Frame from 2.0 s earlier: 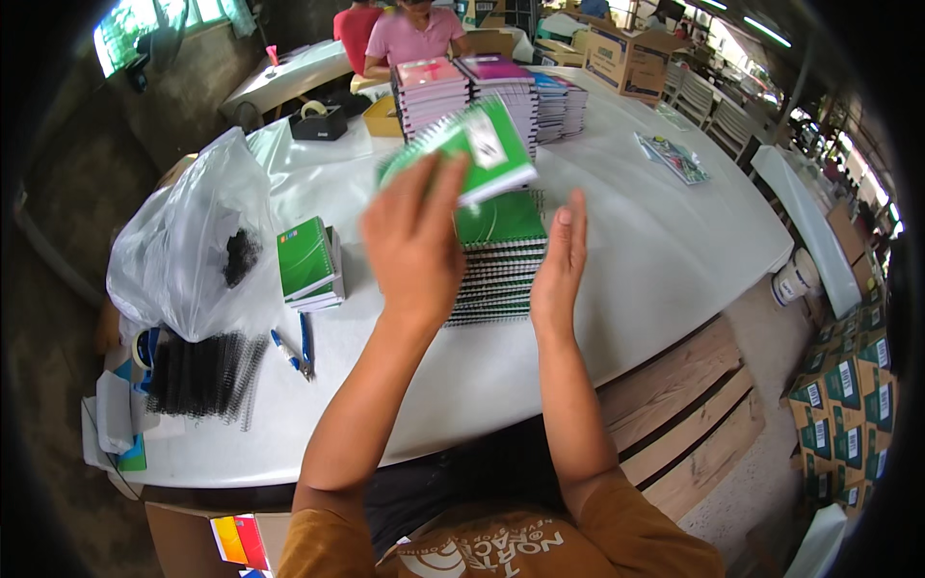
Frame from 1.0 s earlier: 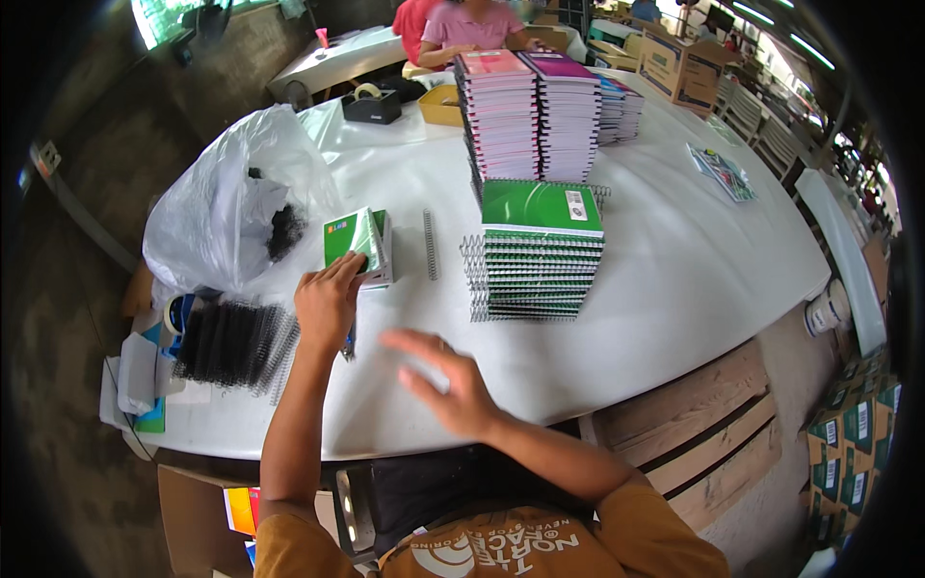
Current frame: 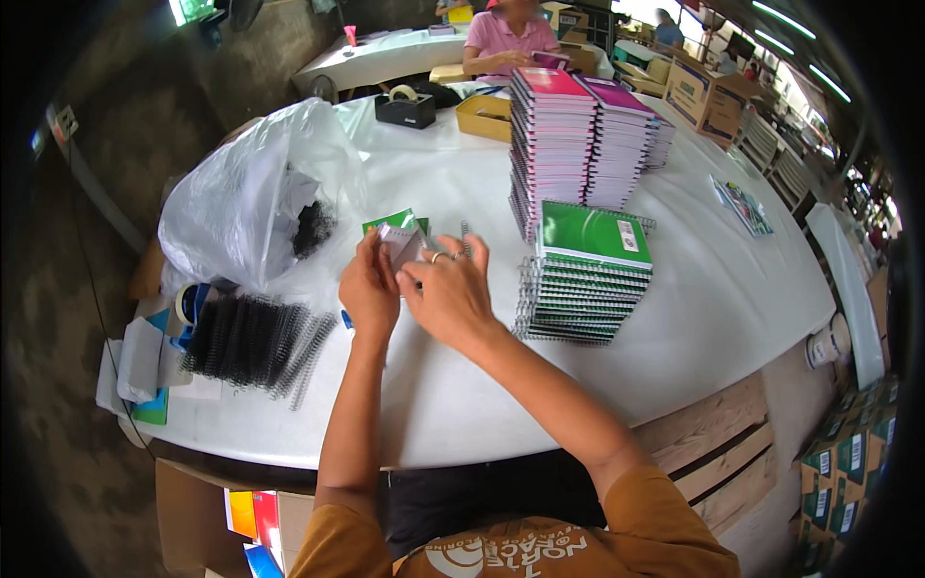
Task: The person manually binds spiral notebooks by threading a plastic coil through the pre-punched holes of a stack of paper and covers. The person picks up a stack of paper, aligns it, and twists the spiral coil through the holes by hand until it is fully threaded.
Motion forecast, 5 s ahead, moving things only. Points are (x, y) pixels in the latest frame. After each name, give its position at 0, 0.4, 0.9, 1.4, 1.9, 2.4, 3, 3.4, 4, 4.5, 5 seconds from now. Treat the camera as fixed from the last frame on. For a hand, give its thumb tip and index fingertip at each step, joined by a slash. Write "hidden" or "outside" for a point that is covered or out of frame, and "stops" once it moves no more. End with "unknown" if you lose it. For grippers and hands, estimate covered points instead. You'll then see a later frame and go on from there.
green-covered notebook: (400, 246) (391, 244) (408, 243) (403, 241) (401, 239) (406, 241) (400, 243) (397, 242) (394, 294) (442, 369) (455, 388)
left hand: (384, 249)/(375, 230) (371, 261)/(369, 243) (399, 278)/(404, 253) (379, 269)/(375, 250) (398, 271)/(391, 242) (407, 275)/(399, 244) (402, 271)/(394, 242) (403, 274)/(394, 244) (396, 341)/(384, 313) (408, 375)/(392, 345) (423, 398)/(421, 379)
right hand: (406, 277)/(412, 270) (412, 273)/(417, 257) (406, 265)/(433, 231) (410, 252)/(413, 246) (423, 256)/(427, 247) (437, 252)/(436, 229) (432, 254)/(438, 234) (446, 244)/(438, 218) (378, 321)/(401, 275) (461, 379)/(464, 360) (471, 396)/(469, 381)

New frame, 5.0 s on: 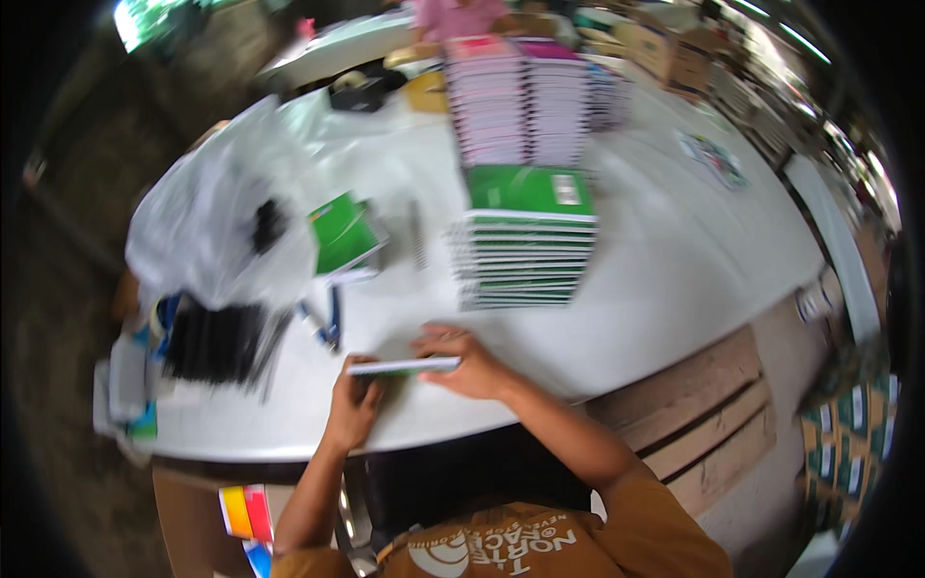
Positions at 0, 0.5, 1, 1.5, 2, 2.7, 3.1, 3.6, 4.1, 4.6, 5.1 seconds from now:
black spiral coil: hidden hidden hidden hidden hidden hidden hidden (249, 331) outside (328, 364) (341, 370)
left hand: (378, 381)/(373, 362) (378, 383)/(374, 364) (350, 402)/(340, 369) outside outside outside (288, 350)/(283, 334) (251, 331)/(246, 327) outside (334, 371)/(340, 378) (328, 352)/(335, 391)
right hand: (425, 374)/(420, 359) (421, 370)/(426, 351) (420, 363)/(407, 348) (424, 366)/(409, 351) (418, 388)/(408, 373) (411, 387)/(390, 372) (414, 377)/(392, 360) (417, 376)/(398, 357) stops

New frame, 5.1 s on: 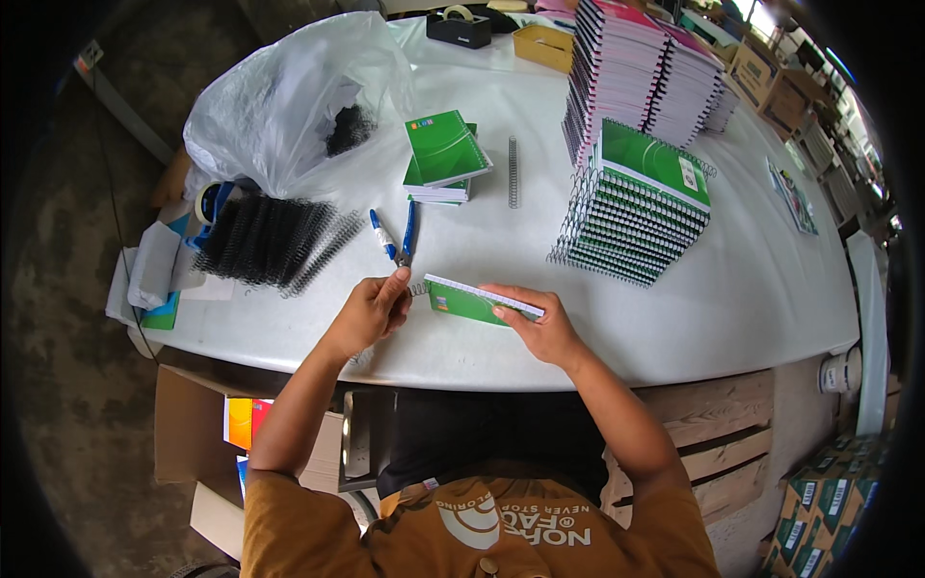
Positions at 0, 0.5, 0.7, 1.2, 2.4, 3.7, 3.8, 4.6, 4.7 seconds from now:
green-covered notebook: (481, 302) (480, 304) (478, 312) (475, 358) (459, 380) (649, 220) (672, 194) (662, 165) (662, 165)
black spiral coil: (412, 290) (414, 282) (423, 289) (400, 323) (420, 352) (635, 213) (663, 186) (642, 185) (642, 185)
left hand: (404, 267)/(398, 311) (418, 305)/(419, 282) (429, 304)/(431, 273) (462, 386)/(411, 311) (400, 367)/(429, 331) (579, 225)/(591, 185) (603, 187)/(615, 149) (555, 134)/(530, 108) (458, 176)/(445, 145)
right hand: (496, 312)/(482, 288) (494, 312)/(480, 290) (492, 324)/(478, 301) (499, 371)/(477, 345) (468, 382)/(455, 353) (640, 260)/(663, 241) (679, 223)/(697, 208) (714, 217)/(739, 196) (671, 274)/(708, 237)

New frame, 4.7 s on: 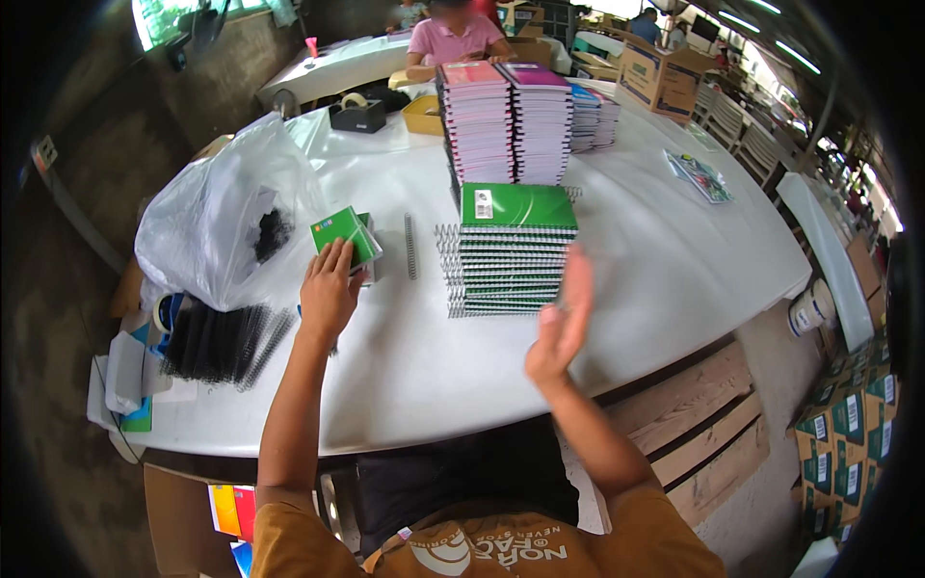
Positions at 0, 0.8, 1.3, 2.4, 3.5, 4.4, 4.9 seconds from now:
green-covered notebook: (345, 237) (349, 244) (328, 239) (337, 240) (343, 245) (344, 242) (309, 265)
left hand: (366, 262)/(352, 237) (339, 226)/(344, 227) (377, 252)/(363, 239) (348, 243)/(357, 222) (361, 267)/(358, 220) (363, 261)/(354, 221) (303, 285)/(276, 249)
right hand: (547, 298)/(577, 255) (382, 235)/(385, 226) (365, 176)/(379, 183) (366, 252)/(384, 226) (391, 244)/(395, 229) (379, 243)/(384, 236) (363, 265)/(369, 263)

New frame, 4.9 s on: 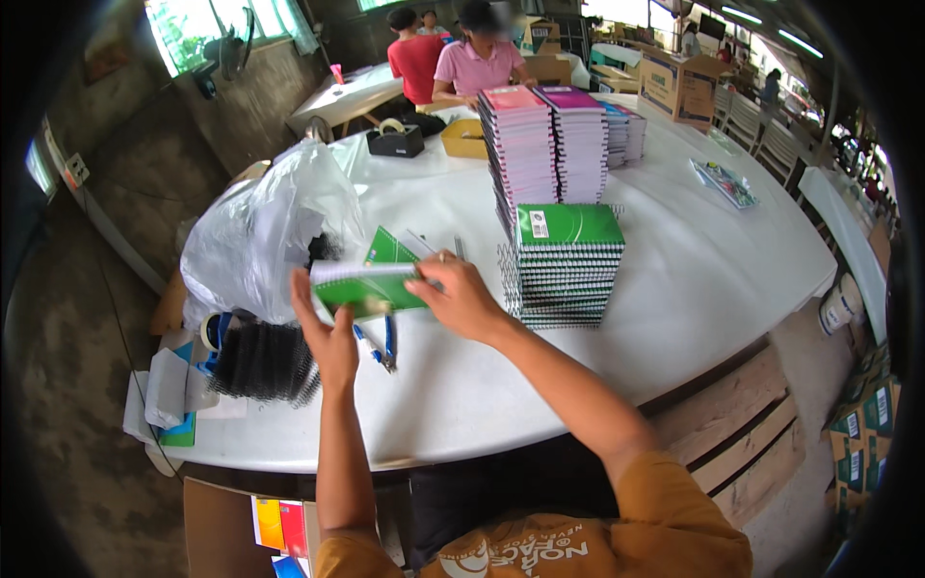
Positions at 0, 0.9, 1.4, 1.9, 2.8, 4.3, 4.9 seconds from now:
green-covered notebook: (370, 288) (457, 370) (461, 365) (462, 368) (443, 381) (462, 431) (435, 420)
black spiral coil: hidden (319, 354) (410, 369) (397, 364) (401, 374) (365, 407) (427, 412)
left hand: (354, 308)/(325, 274) (312, 353)/(306, 351) (403, 366)/(407, 391) (411, 370)/(403, 348) (414, 381)/(400, 349) (457, 425)/(435, 407) (493, 493)/(467, 438)
right hand: (415, 287)/(420, 285) (472, 372)/(457, 356) (477, 370)/(463, 355) (474, 373)/(456, 355) (456, 393)/(437, 378) (458, 436)/(442, 411) (462, 428)/(439, 405)

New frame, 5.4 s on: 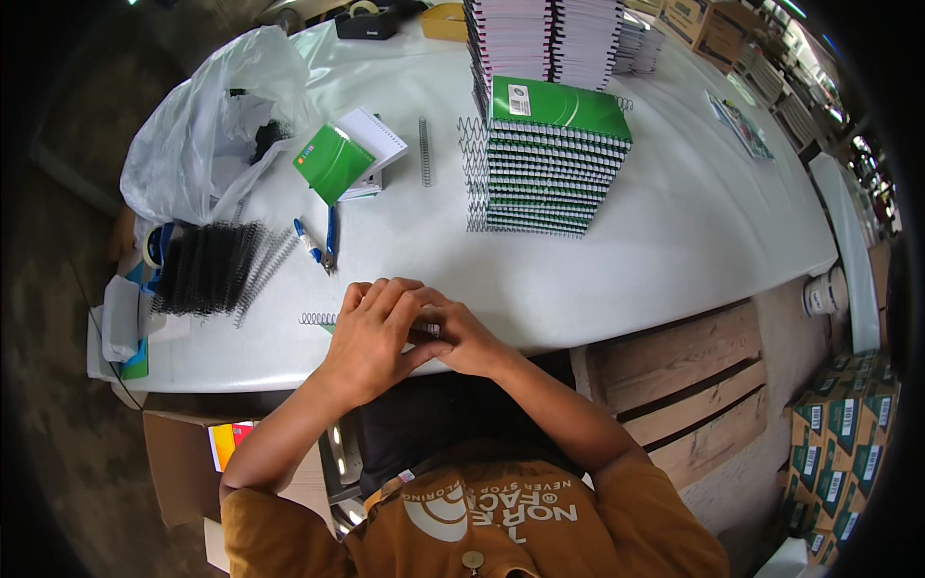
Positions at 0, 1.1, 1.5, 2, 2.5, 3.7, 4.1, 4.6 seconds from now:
green-covered notebook: (415, 331) (573, 96) (560, 103) stops
black spiral coil: (330, 319) (574, 74) (564, 78) stops
green notebook cover: (332, 162) (332, 162) (332, 162) (306, 144) (315, 135) (319, 147) (283, 149) (267, 260)
stack of white punched pages: (374, 139) (374, 139) (374, 139) (350, 126) (353, 133) (364, 127) (356, 152) (373, 218)
left hand: (434, 341)/(437, 313) (552, 87)/(530, 81) (435, 93)/(424, 85) (348, 158)/(344, 155) (335, 136)/(335, 143) (363, 165)/(359, 144) (315, 211)/(281, 161) (300, 305)/(275, 277)
right hand: (409, 336)/(397, 320) (640, 117)/(628, 100) (644, 142)/(649, 126) (402, 175)/(404, 155) (389, 130)/(393, 131) (382, 130)/(388, 128) (373, 162)/(367, 140) (393, 238)/(388, 218)

